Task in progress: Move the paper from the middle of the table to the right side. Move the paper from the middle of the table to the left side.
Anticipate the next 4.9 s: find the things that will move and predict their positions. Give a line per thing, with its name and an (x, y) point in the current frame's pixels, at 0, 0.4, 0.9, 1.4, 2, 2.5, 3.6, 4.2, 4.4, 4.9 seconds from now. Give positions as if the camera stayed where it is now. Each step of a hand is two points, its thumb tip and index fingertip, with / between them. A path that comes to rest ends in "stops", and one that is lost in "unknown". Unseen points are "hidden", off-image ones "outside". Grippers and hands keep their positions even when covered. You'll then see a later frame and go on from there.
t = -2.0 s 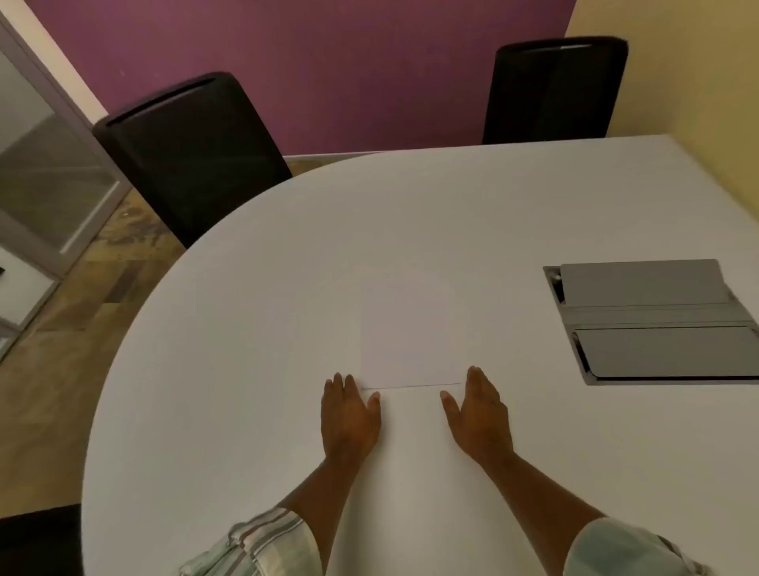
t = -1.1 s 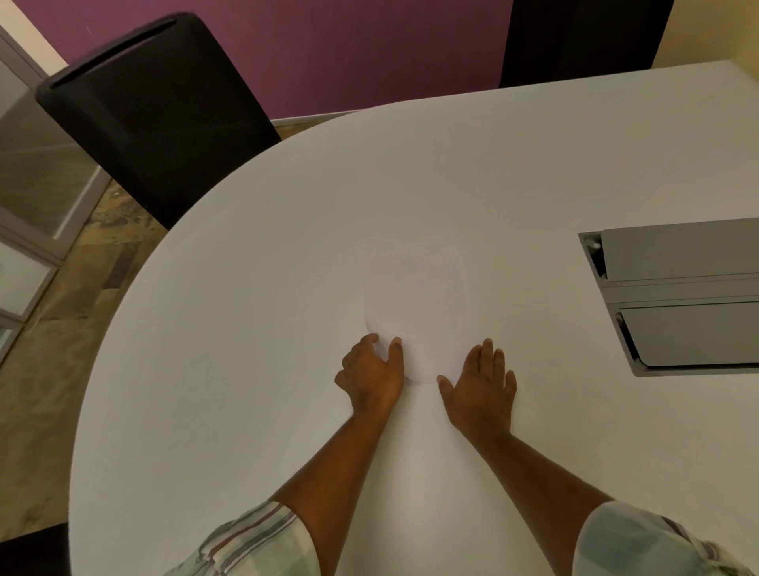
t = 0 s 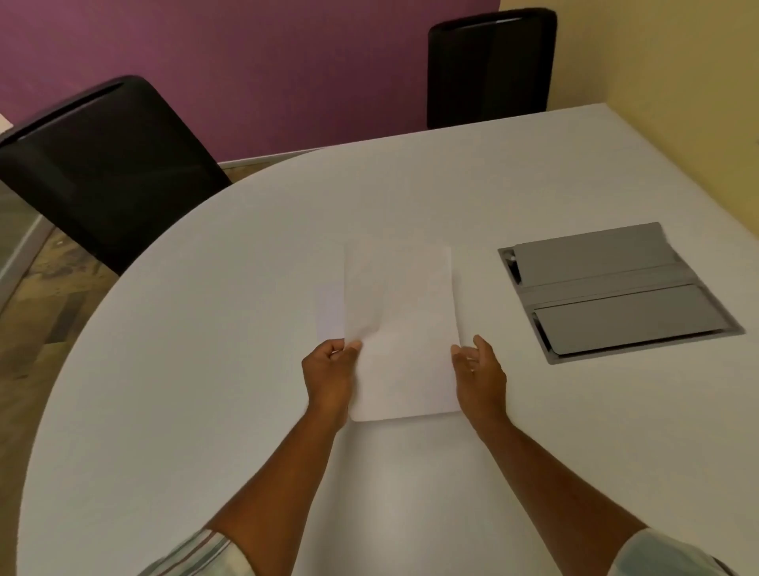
white paper sheet: (401, 329) (450, 368) (571, 452) (657, 508) (657, 496) (673, 469) stops
left hand: (357, 345)/(356, 350) (416, 393)/(414, 398) (532, 469)/(538, 461) (664, 537)/(656, 552) (699, 540)/(697, 552) outside/(692, 507) (553, 492)/(516, 427) (367, 408)/(335, 379) (344, 394)/(314, 376) (344, 381)/(316, 374)
right hand: (455, 349)/(475, 339) (537, 403)/(533, 413) (715, 533)/(728, 554) outside outside outside (587, 508)/(635, 461) (420, 420)/(451, 374) (399, 399)/(427, 361) (386, 399)/(411, 362)

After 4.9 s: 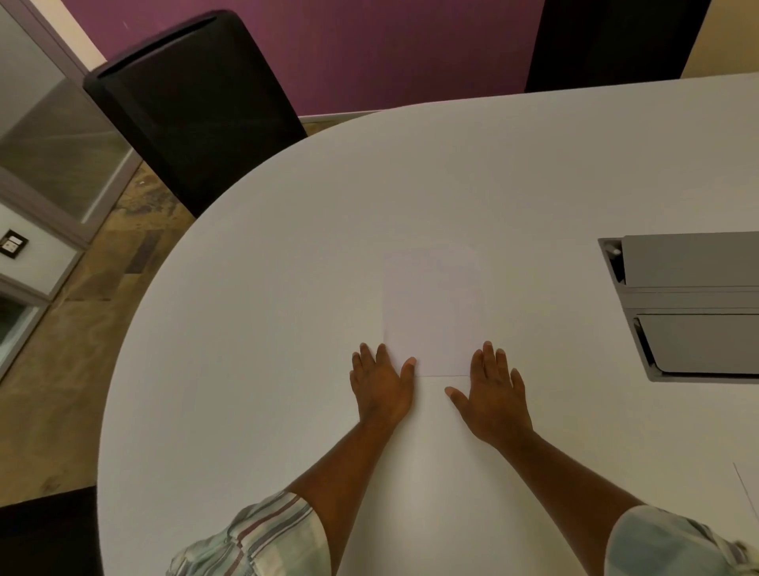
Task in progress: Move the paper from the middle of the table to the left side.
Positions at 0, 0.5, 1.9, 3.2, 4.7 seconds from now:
white paper sheet: (434, 309) (437, 311) (368, 458) (297, 489) (288, 467)
left hand: (409, 357)/(378, 345) (397, 315)/(393, 324) (287, 478)/(294, 475) (212, 474)/(220, 450) outside
right hand: (451, 384)/(483, 350) (451, 388)/(483, 351) (423, 478)/(430, 493) (281, 568)/(314, 514) outside

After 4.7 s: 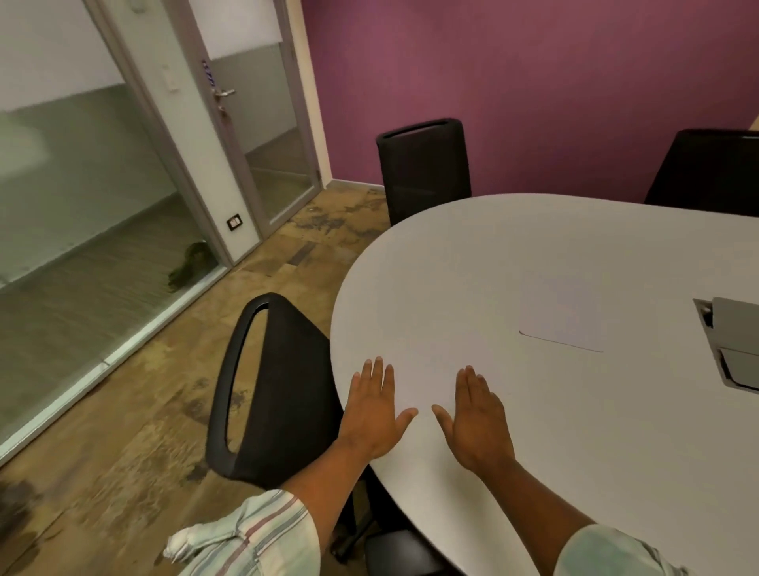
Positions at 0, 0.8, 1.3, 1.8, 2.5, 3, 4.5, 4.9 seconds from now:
left hand: (415, 405)/(387, 362) (183, 370)/(149, 334) (105, 335)/(80, 306) (134, 272)/(120, 254) (207, 201)/(200, 189) (266, 161)/(264, 149) (427, 99)/(432, 94) (470, 99)/(476, 94)
right hand: (437, 403)/(466, 370) (213, 358)/(246, 317) (127, 328)/(165, 292) (156, 269)/(186, 248) (219, 201)/(242, 189) (274, 162)/(294, 154) (433, 102)/(451, 102) (475, 105)/(493, 104)

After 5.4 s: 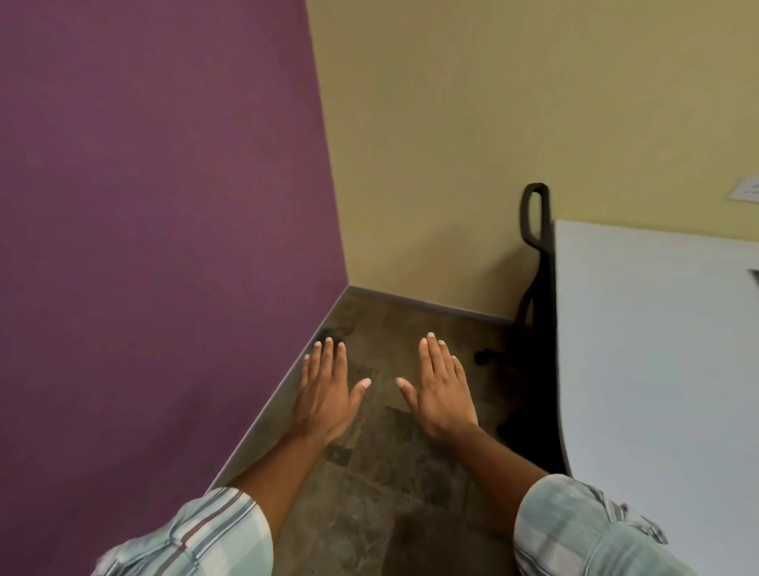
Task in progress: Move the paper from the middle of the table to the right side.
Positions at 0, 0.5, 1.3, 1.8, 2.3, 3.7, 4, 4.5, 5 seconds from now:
left hand: (367, 377)/(338, 343) (477, 299)/(465, 273) (667, 333)/(674, 310) outside outside outside outside outside outside
right hand: (401, 376)/(425, 341) (504, 302)/(536, 288) (710, 369)/outside outside outside outside outside outside outside

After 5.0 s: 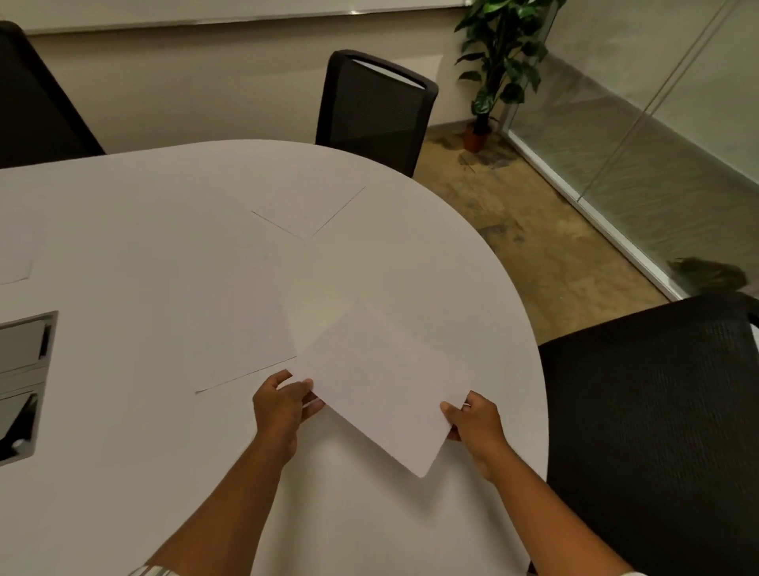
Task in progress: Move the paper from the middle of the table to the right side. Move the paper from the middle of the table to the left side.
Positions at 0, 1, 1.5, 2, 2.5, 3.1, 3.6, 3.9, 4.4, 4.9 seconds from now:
white paper sheet: (237, 323) (237, 323) (237, 323) (237, 323) (237, 323) (237, 323) (228, 347) (216, 347) (170, 451) outside
left hand: (310, 385)/(297, 374) (342, 420)/(313, 400) (381, 441)/(353, 399) (349, 437)/(324, 397) (232, 401)/(202, 383) (184, 372)/(181, 364) (184, 367)/(192, 359) (173, 378)/(180, 366) (87, 496)/(100, 481) outside
right hand: (444, 407)/(443, 400) (431, 449)/(445, 417) (428, 448)/(442, 420) (418, 435)/(431, 412) (309, 396)/(326, 358) (253, 378)/(271, 340) (249, 398)/(264, 362) (257, 359)/(278, 334) (221, 410)/(222, 400) (92, 568)/(102, 550)

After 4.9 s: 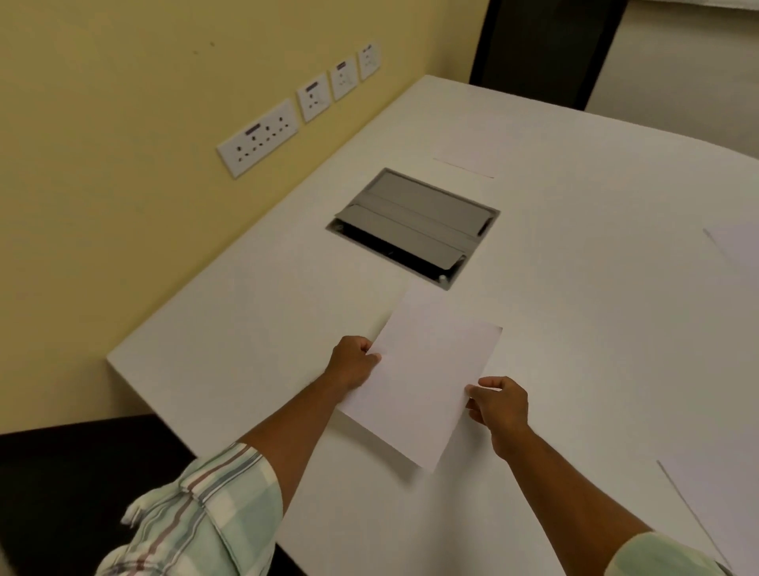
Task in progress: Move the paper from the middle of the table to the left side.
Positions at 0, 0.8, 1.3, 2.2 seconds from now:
white paper sheet: (421, 371) (317, 359) stops
left hand: (373, 356)/(369, 362) (273, 343)/(274, 341) (274, 342)/(272, 334) (324, 370)/(303, 341)
right hand: (466, 392)/(474, 388) (353, 381)/(356, 385) (336, 401)/(343, 378) (351, 398)/(369, 363)

